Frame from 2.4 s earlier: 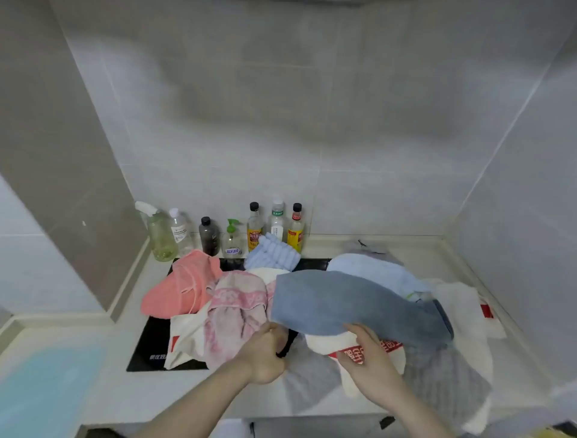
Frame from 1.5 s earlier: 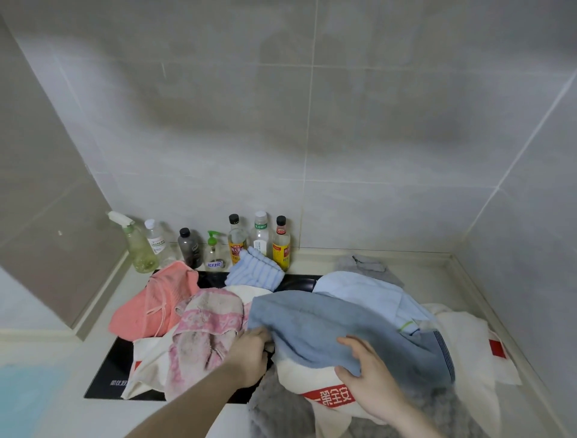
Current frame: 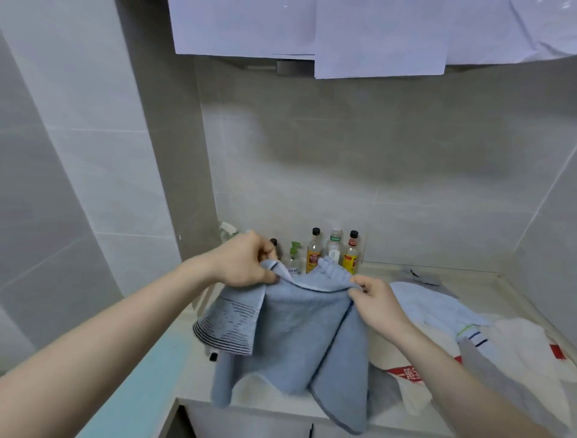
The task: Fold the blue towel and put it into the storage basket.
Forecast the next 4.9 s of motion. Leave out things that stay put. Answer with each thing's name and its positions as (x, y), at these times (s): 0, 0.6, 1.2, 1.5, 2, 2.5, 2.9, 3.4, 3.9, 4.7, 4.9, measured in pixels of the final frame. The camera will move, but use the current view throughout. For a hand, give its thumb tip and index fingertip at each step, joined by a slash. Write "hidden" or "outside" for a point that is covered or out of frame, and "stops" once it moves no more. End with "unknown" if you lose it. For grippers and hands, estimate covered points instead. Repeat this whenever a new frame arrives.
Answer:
blue-gray towel with dark patterned border: (298, 334) (286, 338) (273, 340) (279, 335) (229, 360) (235, 373) (264, 338) (224, 224) (222, 254) (223, 404) (225, 397)
left hand: (275, 277)/(266, 273) (286, 236)/(295, 244) (235, 296)/(215, 287) (227, 255)/(223, 262) (277, 252)/(252, 262) (238, 296)/(198, 287) (208, 233)/(187, 245) (149, 62)/(141, 75) (153, 165)/(138, 179) (180, 416)/(154, 424) (177, 417)/(155, 423)
right hand: (354, 292)/(361, 301) (319, 304)/(317, 294) (322, 262)/(328, 269) (329, 279)/(329, 279) (260, 303)/(268, 281) (311, 285)/(318, 297) (311, 229)/(314, 241) (310, 108)/(304, 121) (313, 168)/(324, 179) (308, 392)/(317, 402) (305, 387)/(305, 404)

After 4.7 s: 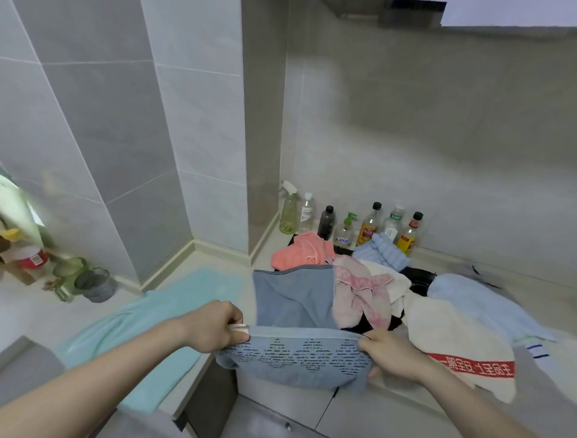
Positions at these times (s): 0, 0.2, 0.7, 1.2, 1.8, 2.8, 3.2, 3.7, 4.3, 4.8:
blue-gray towel with dark patterned border: (295, 330) (295, 326) (294, 345) (296, 339) (304, 320) (292, 303) (292, 300) stops
left hand: (248, 333)/(227, 333) (244, 334)/(228, 333) (238, 375)/(227, 374) (248, 356)/(232, 357) (260, 286)/(255, 289) (259, 265)/(258, 267) (261, 265)/(259, 267) (263, 275)/(264, 263) (265, 273)/(271, 272) (275, 276)/(287, 263)
right hand: (361, 346)/(370, 356) (358, 342)/(355, 355) (356, 382)/(351, 388) (355, 354)/(346, 357) (349, 291)/(344, 293) (335, 268)/(334, 268) (334, 268)/(332, 271) (328, 266)/(330, 262) (330, 264)/(332, 265) (326, 256)/(318, 251)

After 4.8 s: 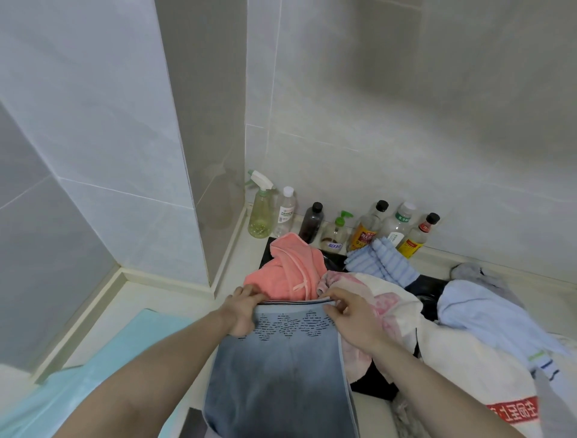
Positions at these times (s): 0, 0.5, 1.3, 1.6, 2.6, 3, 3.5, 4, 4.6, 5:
blue-gray towel with dark patterned border: (281, 372) (288, 354) (294, 371) (290, 375) (289, 381) (291, 384) (280, 384) (239, 387) (249, 384) (248, 390)
left hand: (252, 326)/(267, 299) (256, 283)/(253, 277) (235, 386)/(245, 382) (220, 431)/(237, 416) (273, 421)/(291, 379) (269, 403)/(288, 367) (249, 389)/(262, 368) (209, 364)/(213, 349) (241, 360)/(240, 323) (232, 361)/(243, 357)
right hand: (329, 307)/(319, 305) (359, 291)/(350, 286) (367, 395)/(357, 390) (360, 419)/(351, 412) (340, 390)/(358, 379) (341, 380)/(341, 375) (317, 375)/(315, 364) (247, 366)/(244, 356) (275, 365)/(284, 348) (278, 359)/(276, 357)

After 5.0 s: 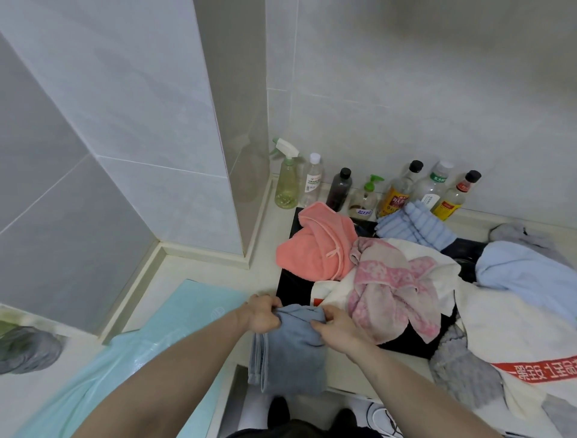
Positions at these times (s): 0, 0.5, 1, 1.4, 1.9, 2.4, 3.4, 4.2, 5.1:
blue-gray towel with dark patterned border: (290, 349) (295, 348) (306, 335) (308, 340) (307, 345) (305, 345) (307, 352) (334, 367) outside
left hand: (273, 324)/(283, 319) (285, 324)/(285, 319) (284, 310)/(288, 309) (279, 340)/(288, 332) (290, 356)/(291, 344) (287, 340)/(271, 332) (299, 346)/(268, 334) (306, 365)/(290, 362) outside
right hand: (317, 321)/(314, 320) (324, 323)/(327, 321) (330, 328)/(326, 314) (336, 348)/(327, 341) (330, 365)/(331, 363) (326, 353)/(340, 344) (317, 360)/(334, 343) (360, 373)/(355, 347) outside

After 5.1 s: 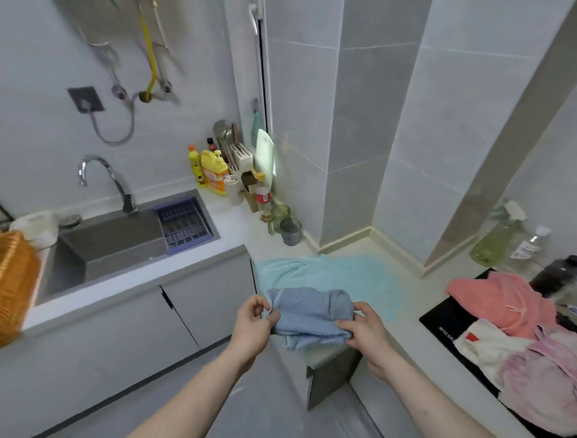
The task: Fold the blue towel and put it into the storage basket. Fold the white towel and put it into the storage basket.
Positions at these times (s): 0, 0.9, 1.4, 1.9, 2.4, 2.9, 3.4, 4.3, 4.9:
blue-gray towel with dark patterned border: (309, 316) (30, 276) outside outside outside outside outside hidden hidden
left hand: (277, 315)/(268, 315) outside outside outside outside outside outside (85, 267)/(94, 250) (253, 321)/(270, 312)
right hand: (338, 327)/(343, 316) (67, 270)/(71, 246) outside outside outside/(6, 257) outside outside (123, 301)/(143, 277) (282, 400)/(309, 376)

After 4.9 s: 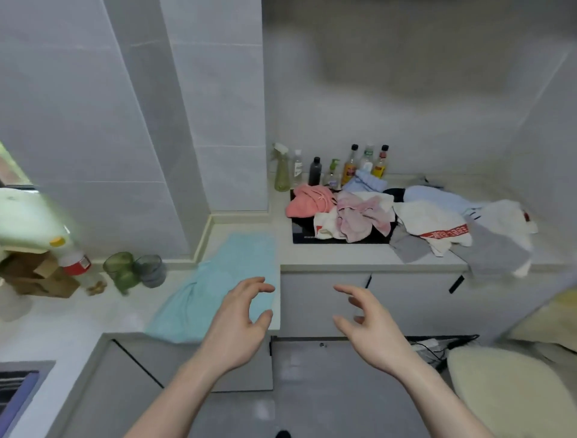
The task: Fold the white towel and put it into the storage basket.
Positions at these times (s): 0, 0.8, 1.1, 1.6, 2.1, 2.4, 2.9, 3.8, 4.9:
white towel with red printed stripe: (433, 225) (433, 225) (433, 225) (433, 225) (433, 225) (433, 225) (433, 225) (452, 214) (463, 194)
left hand: (267, 313)/(275, 291) (366, 226)/(371, 214) (376, 213)/(378, 202) (363, 198)/(365, 191) (398, 214)/(397, 214) (415, 233)/(414, 228) (424, 227)/(419, 217) (439, 193)/(448, 191) (443, 157)/(444, 156)
right hand: (337, 317)/(334, 288) (418, 233)/(417, 215) (426, 211)/(422, 197) (416, 194)/(411, 185) (427, 206)/(427, 198) (449, 211)/(449, 203) (485, 219)/(482, 212) (489, 223)/(485, 212) (494, 147)/(489, 148)

